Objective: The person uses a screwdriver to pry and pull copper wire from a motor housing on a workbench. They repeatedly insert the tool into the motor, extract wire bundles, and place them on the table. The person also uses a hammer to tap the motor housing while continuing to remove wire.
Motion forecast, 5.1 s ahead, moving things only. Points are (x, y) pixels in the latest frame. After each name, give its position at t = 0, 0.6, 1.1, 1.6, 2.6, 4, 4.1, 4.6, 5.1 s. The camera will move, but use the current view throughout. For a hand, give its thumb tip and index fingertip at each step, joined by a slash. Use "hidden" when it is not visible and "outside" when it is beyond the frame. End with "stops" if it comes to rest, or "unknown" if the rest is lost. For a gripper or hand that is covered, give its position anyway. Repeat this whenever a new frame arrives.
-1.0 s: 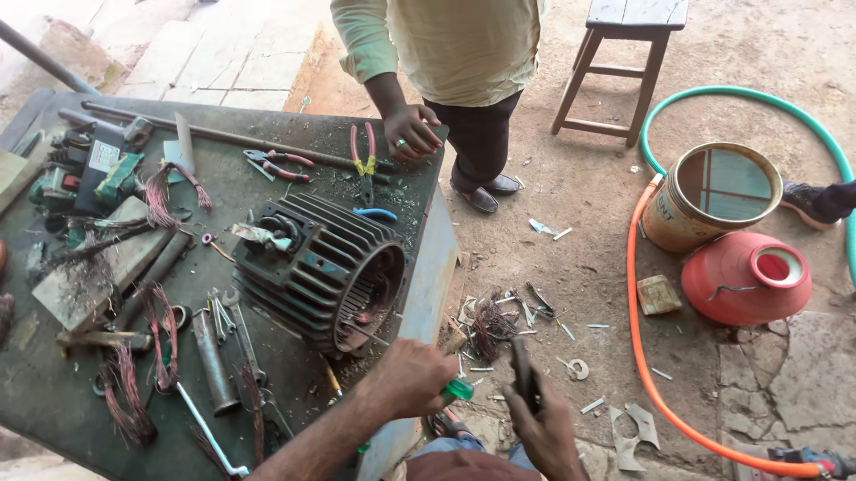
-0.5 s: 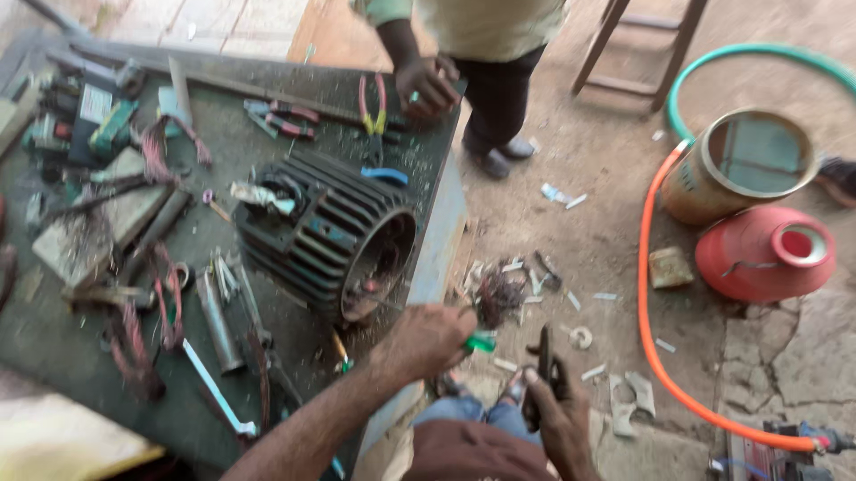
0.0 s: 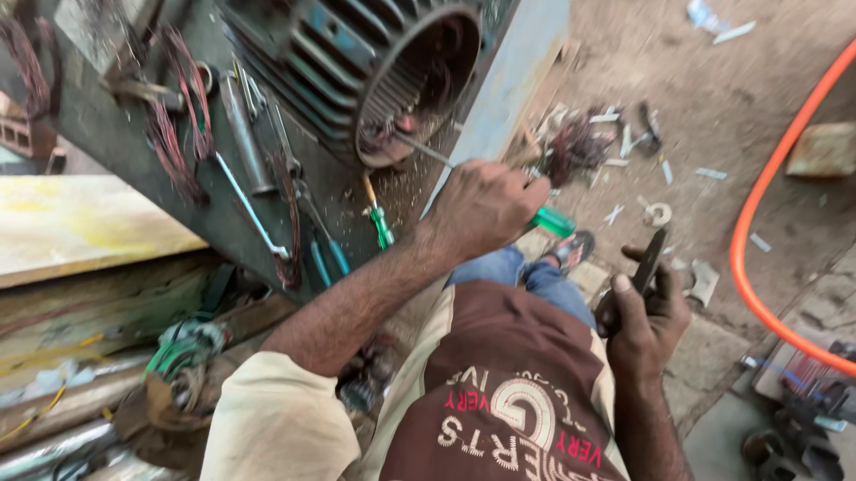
long screwdriver with green handle: (543, 218) (545, 201) (543, 191) (540, 200) (531, 211) (533, 217) (480, 209) (512, 194) (536, 183)
dark flat metal bar: (643, 273) (653, 279) (717, 309) (621, 261) (716, 305) (579, 254) (555, 254) (591, 200) (660, 234)
left hand: (532, 196)/(518, 200) (537, 169)/(524, 183) (538, 164)/(519, 173) (545, 169)/(516, 177) (553, 199)/(506, 194) (544, 196)/(509, 192) (556, 198)/(524, 189) (625, 224)/(626, 202) (562, 193)/(572, 175)
right hand: (622, 278)/(630, 254) (633, 280)/(643, 258) (662, 277)/(683, 262) (556, 231)/(556, 233) (640, 262)/(651, 260) (556, 251)/(569, 252) (538, 247)/(543, 238) (567, 218)/(592, 203) (637, 252)/(659, 248)

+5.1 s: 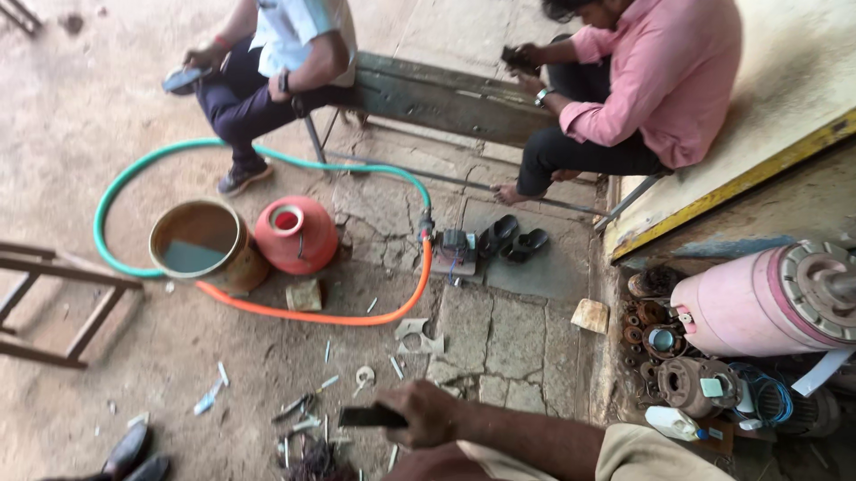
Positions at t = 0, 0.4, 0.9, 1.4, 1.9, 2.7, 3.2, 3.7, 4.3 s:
long screwdriver with green handle: outside (348, 463) (326, 416) (301, 416) (353, 431) outside outside (335, 467) (329, 476)
dark flat metal bar: (376, 417) (409, 389) (385, 352) (372, 358) (455, 364) (395, 436) (391, 416) (375, 351) (379, 384)
left hand: (363, 452)/(348, 442) (361, 442)/(347, 423) (332, 423)/(321, 415) (302, 426)/(293, 418) (347, 446)/(340, 443) outside outside (317, 472)/outside (305, 477)/outside
right hand: (391, 434)/(387, 415) (414, 398)/(416, 387) (386, 369)/(387, 354) (371, 380)/(373, 364) (468, 369)/(440, 378) (406, 434)/(376, 443) (392, 431)/(387, 423) (378, 366)/(373, 362) (381, 397)/(375, 394)

